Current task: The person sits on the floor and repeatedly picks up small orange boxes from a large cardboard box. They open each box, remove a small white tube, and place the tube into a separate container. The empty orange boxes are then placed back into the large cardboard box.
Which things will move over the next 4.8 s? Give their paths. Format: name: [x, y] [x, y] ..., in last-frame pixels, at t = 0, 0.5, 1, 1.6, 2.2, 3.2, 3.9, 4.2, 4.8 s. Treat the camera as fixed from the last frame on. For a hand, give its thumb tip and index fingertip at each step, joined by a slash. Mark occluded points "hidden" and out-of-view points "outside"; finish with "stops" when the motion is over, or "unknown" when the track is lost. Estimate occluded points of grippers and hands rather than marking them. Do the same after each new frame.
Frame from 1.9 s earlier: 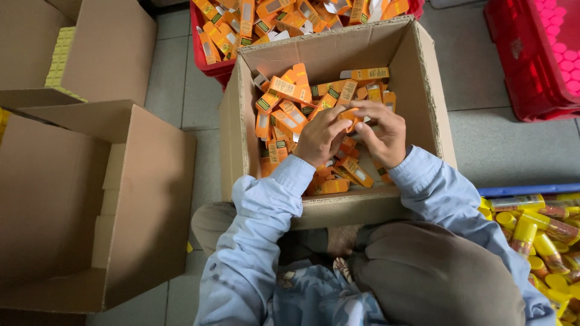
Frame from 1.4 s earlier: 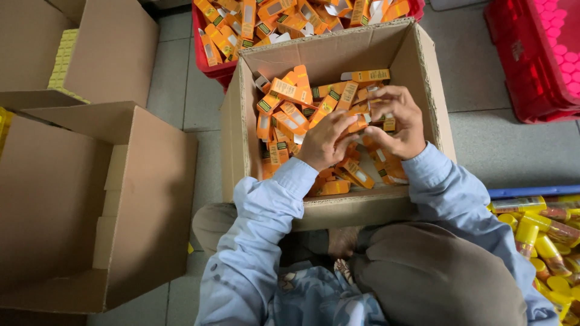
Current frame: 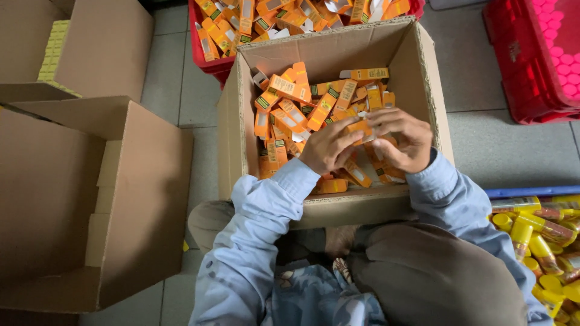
small orange carton: [361, 131] [361, 133] [357, 138] [359, 139] [358, 143] [358, 142] [283, 85] [324, 112] [342, 115]
left hand: [354, 146]/[362, 130] [355, 149]/[362, 132] [351, 150]/[360, 141] [353, 155]/[358, 142] [346, 137]/[360, 145] [353, 143]/[363, 133] [290, 105]/[287, 72] [312, 105]/[307, 84] [323, 108]/[321, 95]
right hand: [372, 140]/[374, 132] [369, 143]/[370, 145] [365, 150]/[364, 150] [358, 152]/[362, 138] [365, 148]/[364, 141] [359, 142]/[379, 114] [370, 118]/[371, 95] [371, 143]/[370, 137] [370, 135]/[374, 138]

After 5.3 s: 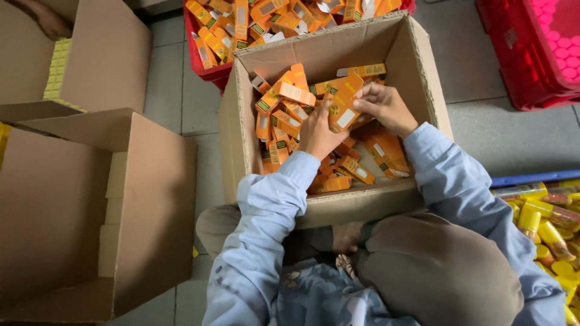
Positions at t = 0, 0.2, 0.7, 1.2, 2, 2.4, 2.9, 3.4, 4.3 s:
small orange carton: [344, 102] [341, 105] [340, 116] [333, 105] [343, 105] [344, 109] [346, 113] [349, 112] [352, 121]
left hand: [347, 129]/[330, 100] [345, 122]/[333, 125] [339, 109]/[337, 114] [349, 113]/[338, 102] [343, 114]/[326, 85] [343, 116]/[326, 80] [346, 121]/[340, 90] [349, 123]/[346, 99] [350, 127]/[337, 96]
right hand: [355, 105]/[357, 97] [348, 111]/[344, 96] [343, 111]/[345, 81] [350, 100]/[340, 113] [345, 107]/[353, 74] [350, 104]/[355, 73] [349, 108]/[346, 97] [350, 112]/[354, 109] [348, 118]/[363, 102]

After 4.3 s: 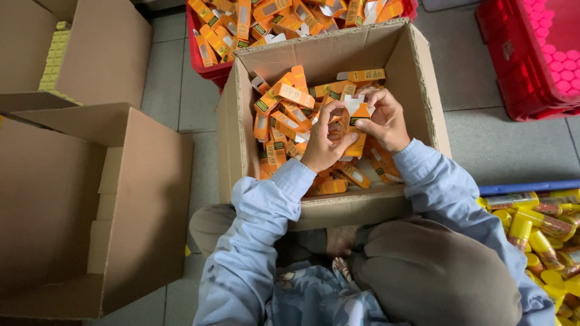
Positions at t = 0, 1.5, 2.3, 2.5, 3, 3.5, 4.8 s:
small orange carton: [356, 127] [347, 121] [343, 122] [345, 123] [343, 122] [332, 128] [338, 141]
left hand: [354, 133]/[342, 102] [338, 124]/[344, 113] [330, 124]/[351, 119] [333, 127]/[354, 124] [330, 120]/[342, 109] [318, 111]/[316, 95] [335, 120]/[331, 121]
right hand: [353, 124]/[369, 108] [348, 129]/[351, 114] [353, 126]/[354, 124] [351, 128]/[362, 110] [347, 127]/[349, 121] [346, 132]/[345, 119] [349, 143]/[357, 138]

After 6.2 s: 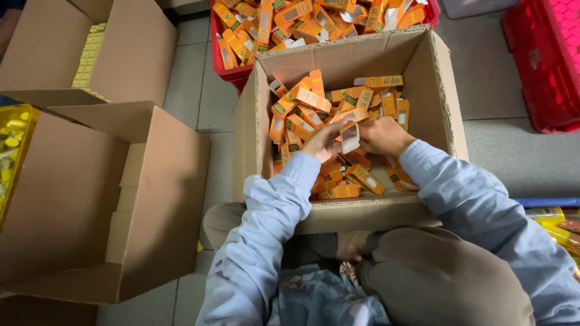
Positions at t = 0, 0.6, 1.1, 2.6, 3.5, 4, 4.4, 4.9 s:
small orange carton: [349, 138] [345, 133] [302, 102] [307, 109] [312, 105] stops
left hand: [347, 121]/[349, 119] [340, 114]/[341, 112] [293, 99]/[274, 97] [308, 101]/[296, 91] [371, 133]/[359, 118] [358, 116]/[360, 127] [361, 118]/[356, 117] [362, 123]/[364, 99]
right hand: [364, 138]/[368, 136] [376, 128]/[362, 124] [378, 145]/[378, 145] [388, 149]/[386, 152] [369, 146]/[379, 157] [365, 128]/[365, 117] [381, 112]/[374, 91] [369, 115]/[370, 104]

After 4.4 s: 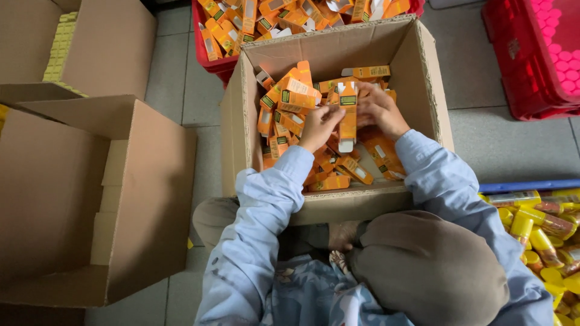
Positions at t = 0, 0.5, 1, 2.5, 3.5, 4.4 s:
left hand: [345, 112]/[341, 111] [347, 117]/[348, 93] [344, 119]/[348, 104] [350, 125]/[353, 108] [353, 127]/[341, 105] [339, 126]/[353, 114]
right hand: [365, 106]/[358, 84] [354, 109]/[355, 98] [353, 111]/[368, 91] [351, 121]/[361, 102] [356, 117]/[361, 100] [349, 128]/[361, 122]

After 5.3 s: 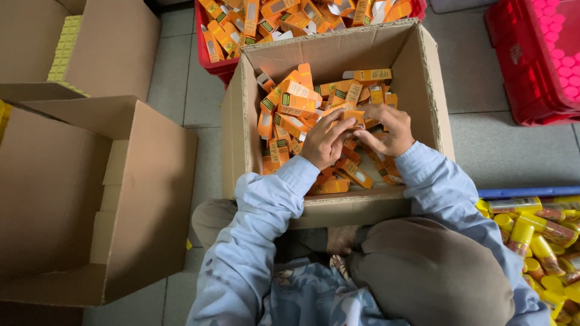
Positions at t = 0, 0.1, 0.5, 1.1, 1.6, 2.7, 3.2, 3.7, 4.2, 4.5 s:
small orange carton: [353, 120] [353, 119] [352, 118] [346, 118] [333, 107] [331, 104] [331, 104] [343, 117] [333, 118] [332, 118]
left hand: [348, 130]/[353, 117] [348, 130]/[353, 118] [349, 130]/[354, 121] [336, 125]/[342, 109] [328, 122]/[343, 113] [333, 121]/[347, 116] [336, 124]/[350, 121] [337, 122]/[346, 116] [314, 100]/[313, 100] [317, 102]/[321, 110]
right hand: [354, 131]/[362, 116] [355, 129]/[362, 114] [357, 127]/[355, 125] [348, 128]/[350, 115] [349, 125]/[350, 122] [353, 125]/[353, 122] [351, 125]/[353, 122] [351, 120]/[363, 104] [363, 107]/[357, 101] [354, 122]/[348, 109]

